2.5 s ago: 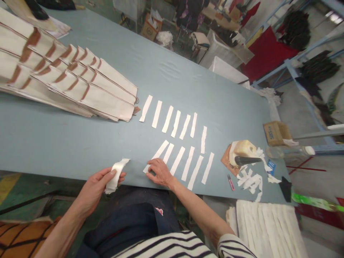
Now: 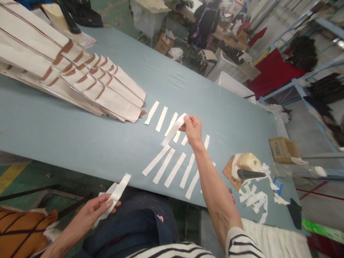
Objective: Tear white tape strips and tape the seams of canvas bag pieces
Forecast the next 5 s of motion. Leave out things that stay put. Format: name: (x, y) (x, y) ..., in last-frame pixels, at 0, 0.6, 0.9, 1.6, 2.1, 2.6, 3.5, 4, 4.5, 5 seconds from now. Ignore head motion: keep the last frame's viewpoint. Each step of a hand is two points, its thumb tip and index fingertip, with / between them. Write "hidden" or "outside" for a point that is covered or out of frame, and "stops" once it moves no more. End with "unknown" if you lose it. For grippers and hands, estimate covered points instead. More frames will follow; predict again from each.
bundle of white tape strips: (114, 196) (102, 187) (98, 187) (100, 178) (104, 177) (105, 182) (107, 189) (97, 186) (88, 187) (78, 185)
white tape strip: (174, 130) (158, 142) (147, 153) (142, 157) stops
white tape strip: hidden hidden hidden hidden hidden (122, 161) (162, 131) (159, 127) (137, 148) (130, 153)
left hand: (115, 199)/(119, 199) (102, 188)/(106, 187) (100, 187)/(103, 186) (100, 169)/(109, 168) (105, 165)/(113, 165) (110, 174)/(118, 174) (104, 194)/(108, 195) (96, 187)/(101, 187) (92, 183)/(94, 182) (82, 180)/(86, 179)
right hand: (184, 114)/(184, 119) (159, 139)/(158, 142) (136, 163)/(137, 165) (129, 170)/(128, 166) (106, 178)/(106, 175) (129, 155)/(129, 162) (171, 114)/(173, 122) (164, 118)/(164, 125) (126, 153)/(126, 156) (128, 157)/(124, 155)

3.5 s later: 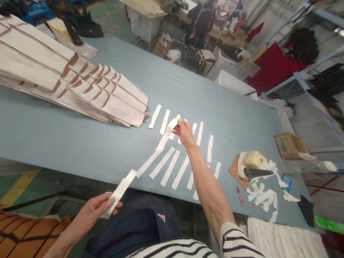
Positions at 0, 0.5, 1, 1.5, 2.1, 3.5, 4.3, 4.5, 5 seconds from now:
bundle of white tape strips: (118, 193) (109, 191) (100, 192) (91, 191) (88, 181) (108, 168) (92, 168) (94, 173) (83, 179)
white tape strip: (167, 134) (164, 130) (143, 152) (137, 157) (128, 154) stops
white tape strip: hidden hidden hidden hidden hidden hidden (120, 139) (133, 134) (146, 126)
left hand: (117, 198)/(120, 199) (109, 192)/(112, 191) (104, 189)/(106, 187) (95, 185)/(98, 184) (88, 170)/(96, 169) (107, 157)/(115, 159) (92, 172)/(100, 172) (85, 181)/(96, 183) (78, 180)/(89, 181)
right hand: (175, 117)/(177, 124) (168, 122)/(168, 128) (134, 157)/(133, 160) (135, 161)/(131, 159) (102, 176)/(103, 170) (112, 166)/(110, 170) (138, 128)/(137, 135) (154, 116)/(154, 122) (160, 111)/(158, 117)

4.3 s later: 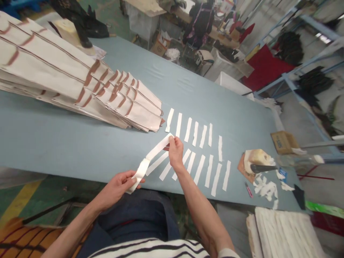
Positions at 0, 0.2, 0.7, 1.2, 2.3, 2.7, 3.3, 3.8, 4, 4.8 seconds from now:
bundle of white tape strips: (139, 176) (140, 180) (125, 186) (114, 181) (113, 174) (122, 172) (124, 174) (124, 180) (124, 181) (105, 184)
white tape strip: (159, 147) (170, 141) (175, 133) (174, 131) (155, 151) stops
white tape strip: hidden hidden hidden hidden hidden hidden (133, 166) (158, 143) (164, 140) (165, 127)
left hand: (142, 180)/(144, 178) (138, 189)/(141, 189) (125, 187)/(128, 188) (116, 180)/(119, 178) (111, 167)/(116, 161) (122, 164)/(127, 162) (126, 163)/(134, 163) (128, 182)/(129, 182) (124, 188)/(126, 189) (106, 184)/(109, 182)
right hand: (170, 135)/(167, 141) (183, 123)/(180, 128) (186, 117)/(183, 123) (181, 124)/(177, 129) (142, 162)/(140, 157) (121, 181)/(121, 173) (136, 164)/(135, 168) (174, 126)/(172, 132) (180, 120)/(179, 126) (168, 120)/(166, 125)

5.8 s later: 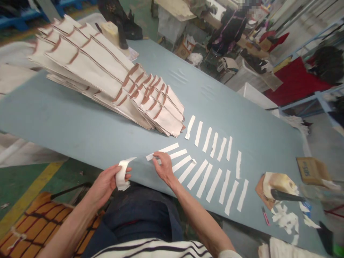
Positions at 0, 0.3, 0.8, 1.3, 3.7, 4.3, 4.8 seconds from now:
bundle of white tape strips: (122, 174) (131, 167) (137, 166) (147, 168) (101, 155) (95, 157) (90, 161)
white tape strip: hidden hidden hidden hidden (162, 122) (143, 140) (127, 145)
left hand: (126, 167)/(127, 165) (128, 155)/(137, 154) (131, 152)/(146, 154) (143, 156)/(154, 156) (104, 149)/(106, 157) (98, 153)/(99, 159) (99, 154)/(101, 156)
right hand: (153, 159)/(151, 156) (140, 170)/(139, 163) (137, 177)/(137, 172) (149, 178)/(148, 175) (174, 127)/(172, 132) (136, 150)/(136, 153) (132, 158)/(132, 155)

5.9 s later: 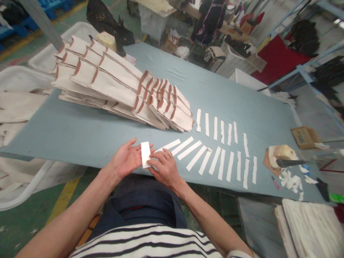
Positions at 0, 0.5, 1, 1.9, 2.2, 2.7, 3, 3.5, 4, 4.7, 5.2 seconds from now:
bundle of white tape strips: (146, 155) (146, 154) (150, 163) (137, 163) (134, 163) (122, 168) (115, 170) (115, 167) (118, 162) (137, 145) (150, 151)
white tape strip: hidden (155, 149) (167, 143) (198, 123) (193, 126) (180, 128) (169, 133) (158, 141) (154, 144) (156, 142) (156, 142)
left hand: (139, 140)/(152, 144) (149, 147)/(154, 150) (155, 160)/(154, 166) unknown
right hand: (148, 164)/(146, 164) (162, 146)/(159, 150) (179, 131)/(178, 136) (207, 115)/(204, 122) (203, 117)/(200, 123) (185, 122)/(183, 126) (173, 129)/(172, 132) (148, 146)/(148, 148) (145, 151)/(145, 149) (145, 145)/(146, 145) (150, 153)/(151, 158)

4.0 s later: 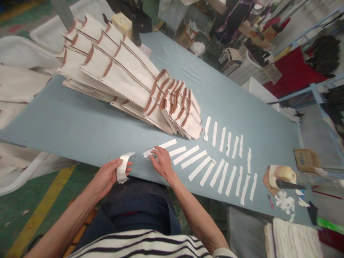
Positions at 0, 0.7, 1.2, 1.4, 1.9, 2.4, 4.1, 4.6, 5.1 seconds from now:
bundle of white tape strips: (123, 168) (147, 156) (159, 161) (159, 170) (161, 171) (157, 183) (120, 171) (132, 173) (113, 162)
white tape strip: hidden hidden hidden hidden hidden hidden (136, 152) (182, 147) (216, 136)
left hand: (126, 162)/(128, 161) (141, 144)/(153, 145) (159, 157)/(164, 155) (153, 156)/(161, 160) (163, 173)/(166, 172) (157, 173)/(160, 171) (129, 169)/(127, 177) (121, 184)/(113, 191) unknown
right hand: (151, 156)/(150, 153) (156, 155)/(155, 154) (159, 165)/(159, 169) (161, 168)/(160, 172) (160, 168)/(160, 170) (166, 165)/(163, 179) (149, 147)/(147, 152) (214, 134)/(209, 140) (231, 132)/(222, 138)

